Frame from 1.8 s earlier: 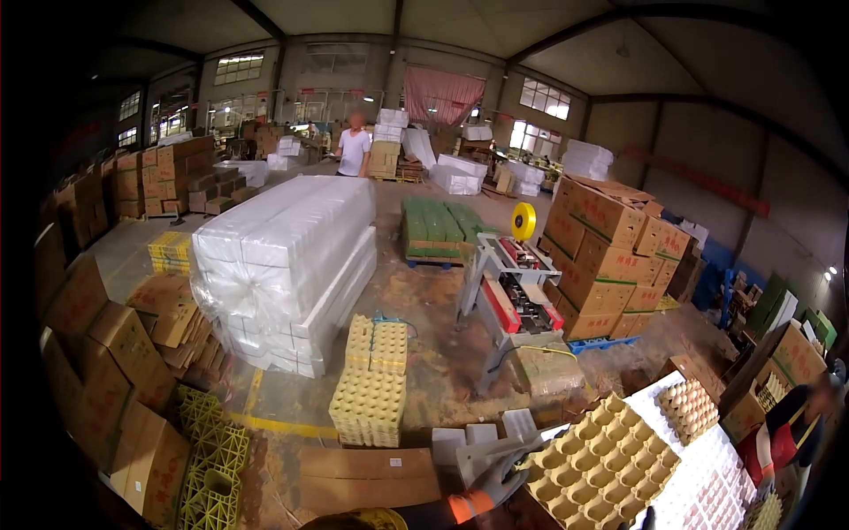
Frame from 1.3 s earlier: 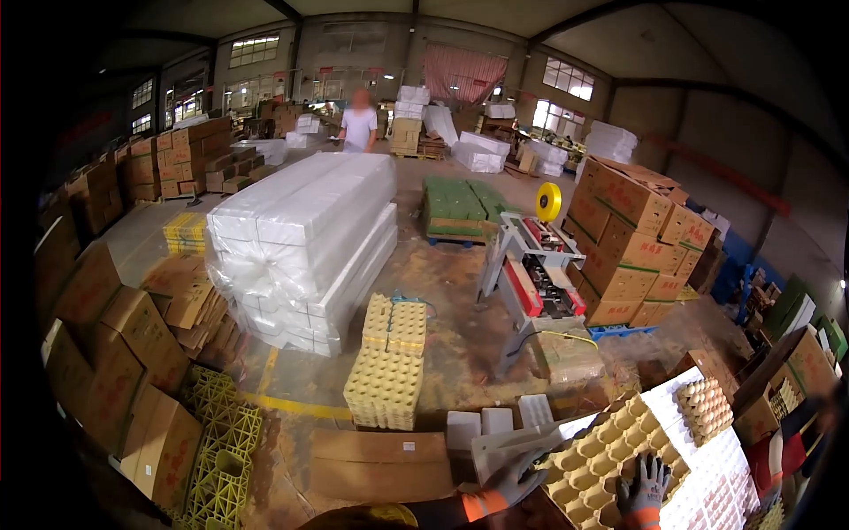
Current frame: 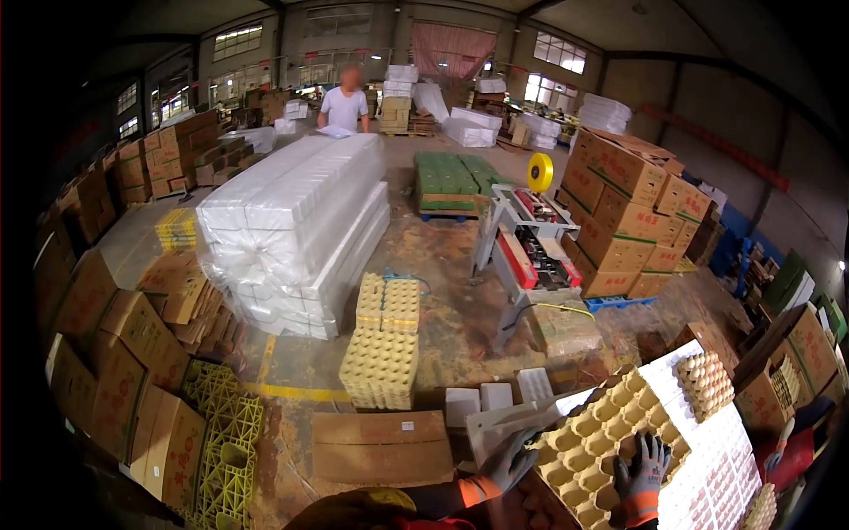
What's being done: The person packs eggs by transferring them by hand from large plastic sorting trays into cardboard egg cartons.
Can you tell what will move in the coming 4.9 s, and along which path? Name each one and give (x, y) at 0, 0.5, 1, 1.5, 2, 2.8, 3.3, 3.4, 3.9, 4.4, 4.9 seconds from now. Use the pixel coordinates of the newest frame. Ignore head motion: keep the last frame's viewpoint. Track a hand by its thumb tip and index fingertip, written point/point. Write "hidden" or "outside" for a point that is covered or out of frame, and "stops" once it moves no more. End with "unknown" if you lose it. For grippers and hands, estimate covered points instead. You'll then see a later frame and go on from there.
stack of empty cardboard egg trays: (608, 450) (610, 450) (608, 450) (608, 449) (603, 454) (618, 472) stops

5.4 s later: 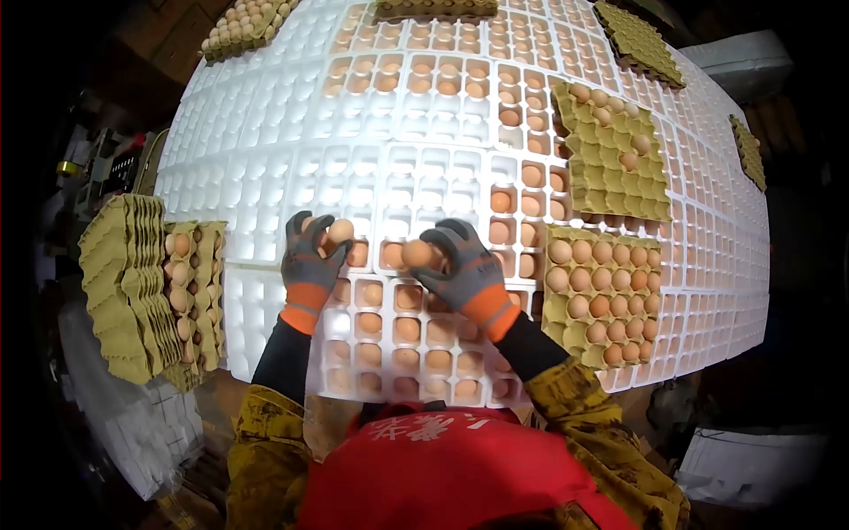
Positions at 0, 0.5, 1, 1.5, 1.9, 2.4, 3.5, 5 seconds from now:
handful of brown eggs: (329, 233) (290, 225) hidden hidden hidden hidden hidden hidden
handful of brown eggs: (424, 254) (443, 226) hidden hidden hidden hidden hidden hidden
handful of brown eggs: hidden hidden hidden (591, 312) (566, 284) (582, 274) (332, 192) hidden
handful of brown eggs: hidden hidden hidden (609, 337) (612, 307) (625, 278) (423, 192) hidden
left hand: (344, 247)/(332, 219) (304, 214)/(301, 190) (387, 243)/(390, 218) (588, 323)/(596, 299) (564, 296)/(573, 273) (578, 288)/(582, 256) (335, 198)/(341, 171) (629, 350)/(635, 329)
right hand: (423, 270)/(432, 236) (446, 208)/(447, 188) (559, 306)/(567, 279) (612, 347)/(616, 323) (605, 318)/(606, 297) (622, 296)/(622, 277) (420, 189)/(421, 170) (665, 370)/(669, 353)

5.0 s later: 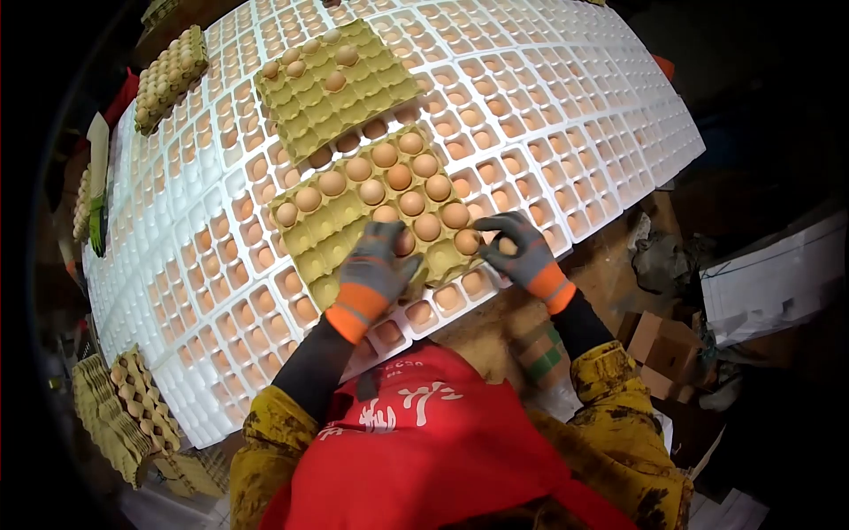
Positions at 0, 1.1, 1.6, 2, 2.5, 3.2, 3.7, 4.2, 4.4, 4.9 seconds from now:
handful of brown eggs: (398, 241) (229, 251) (173, 238) (159, 249) hidden hidden hidden hidden hidden hidden
handful of brown eggs: (504, 245) (358, 198) (197, 214) (206, 206) hidden hidden hidden hidden hidden hidden
handful of brown eggs: hidden hidden hidden hidden hidden (353, 205) (397, 196) (347, 180) (310, 187) (155, 226)
handful of brown eggs: hidden hidden hidden hidden hidden (477, 164) (463, 148) (394, 173) (411, 140) (187, 187)
left hand: (408, 260)/(400, 233) (244, 260)/(225, 240) (177, 242)/(174, 229) (159, 249)/(150, 235) (166, 246)/(162, 231) (360, 195)/(365, 185) (386, 191)/(388, 177) (377, 208)/(360, 187) (315, 207)/(298, 182) (160, 229)/(150, 220)
right hand: (489, 253)/(480, 231) (353, 217)/(358, 186) (197, 216)/(194, 199) (214, 191)/(203, 178) (295, 252)/(292, 220) (482, 161)/(472, 145) (454, 164)/(449, 139) (402, 190)/(390, 161) (400, 154)/(409, 134) (187, 200)/(187, 177)

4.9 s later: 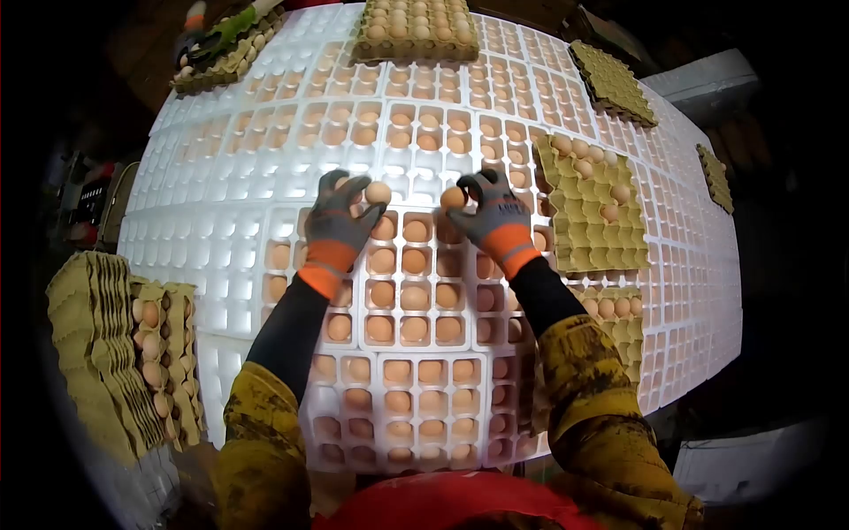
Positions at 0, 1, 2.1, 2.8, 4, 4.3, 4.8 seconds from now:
cardboard egg tray: (608, 331) (608, 331) (608, 331) (608, 331) (582, 353) (583, 353) (496, 423)
handful of brown eggs: hidden hidden (579, 297) (418, 226) hidden hidden hidden
handful of brown eggs: hidden hidden (665, 320) (545, 248) hidden hidden hidden
left hand: (375, 206)/(364, 181) (446, 246)/(447, 214) (584, 301)/(582, 277) (428, 239)/(416, 210) (387, 256)/(383, 225) (549, 394)/(542, 365) outside/(328, 500)
right hand: (451, 214)/(463, 188) (631, 308)/(637, 282) (657, 327)/(656, 301) (540, 257)/(547, 230) (625, 308)/(641, 285) (638, 363)/(644, 354) (637, 395)/(646, 347)

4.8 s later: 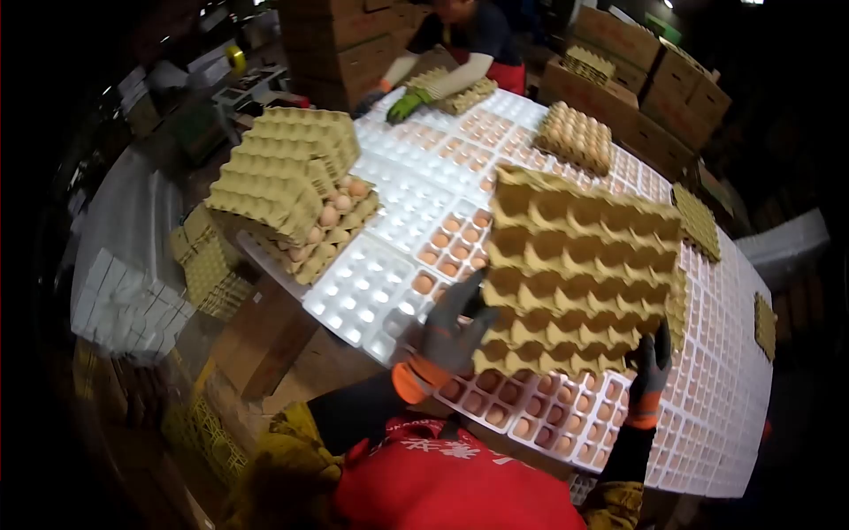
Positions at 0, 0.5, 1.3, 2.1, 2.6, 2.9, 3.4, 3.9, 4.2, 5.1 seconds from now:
cardboard egg tray: (578, 273) (249, 151) (286, 174) (179, 194) (176, 249) (204, 266) (205, 270) (211, 261) stops
stack of empty cardboard egg trays: (281, 172) (281, 172) (285, 181) (178, 196) (175, 250) (203, 266) (204, 271) (210, 264) stops
left hand: (488, 315)/(478, 277) (212, 225)/(202, 211) (242, 204)/(250, 199) (137, 231)/(148, 223) (151, 266)/(159, 265) (180, 281)/(185, 281) (181, 283)/(179, 285) (206, 250)/(212, 246) (222, 247)/(226, 229) (268, 206)/(278, 196)
right hand: (648, 337)/(657, 318) (300, 77)/(299, 73) (320, 106)/(322, 107) (201, 145)/(198, 143) (179, 226)/(189, 226) (207, 245)/(218, 243) (209, 251)/(223, 248) (194, 282)/(202, 278) (254, 310)/(268, 301) (307, 234)/(318, 220)

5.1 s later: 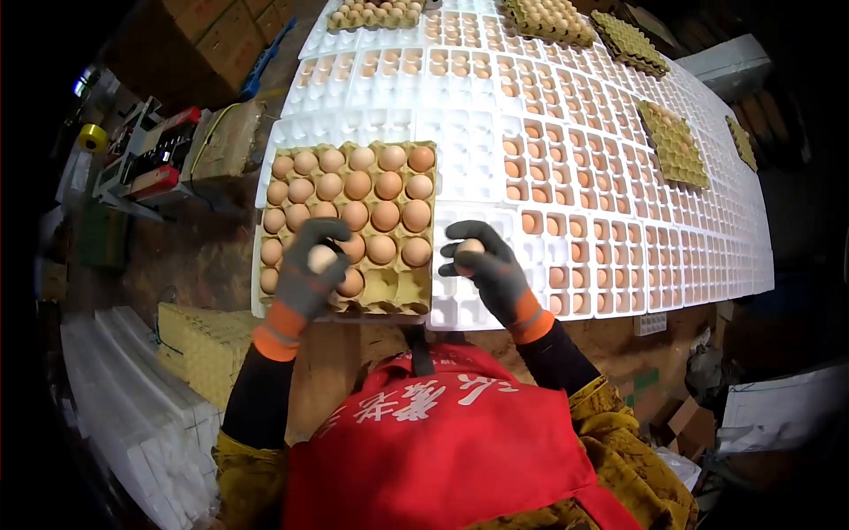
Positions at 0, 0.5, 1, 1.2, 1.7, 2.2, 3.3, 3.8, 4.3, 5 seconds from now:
handful of brown eggs: (322, 258) (330, 214) (366, 200) (480, 271) (502, 244) (498, 236) hidden hidden hidden hidden
handful of brown eggs: (468, 254) (461, 214) (504, 243) (559, 275) (566, 250) (565, 249) hidden hidden hidden hidden
handful of brown eggs: hidden hidden hidden hidden hidden hidden (291, 261) (287, 210) (357, 234) (483, 290)
handful of brown eggs: hidden hidden hidden hidden hidden hidden (411, 158) (448, 136) (545, 270) (532, 305)
left hand: (347, 263)/(350, 238) (345, 222)/(356, 192) (378, 226)/(378, 189) (481, 297)/(484, 258) (509, 248)/(503, 225) (508, 235)/(501, 212) (311, 273)/(311, 239) (300, 213)/(310, 181) (378, 261)/(373, 220) (487, 293)/(486, 266)
right hand: (456, 261)/(447, 232) (446, 227)/(448, 192) (488, 253)/(506, 231) (542, 278)/(561, 262) (558, 249)/(560, 233) (537, 286)/(527, 267) (411, 179)/(407, 152) (431, 151)/(435, 127) (534, 285)/(540, 255) (532, 292)/(518, 281)

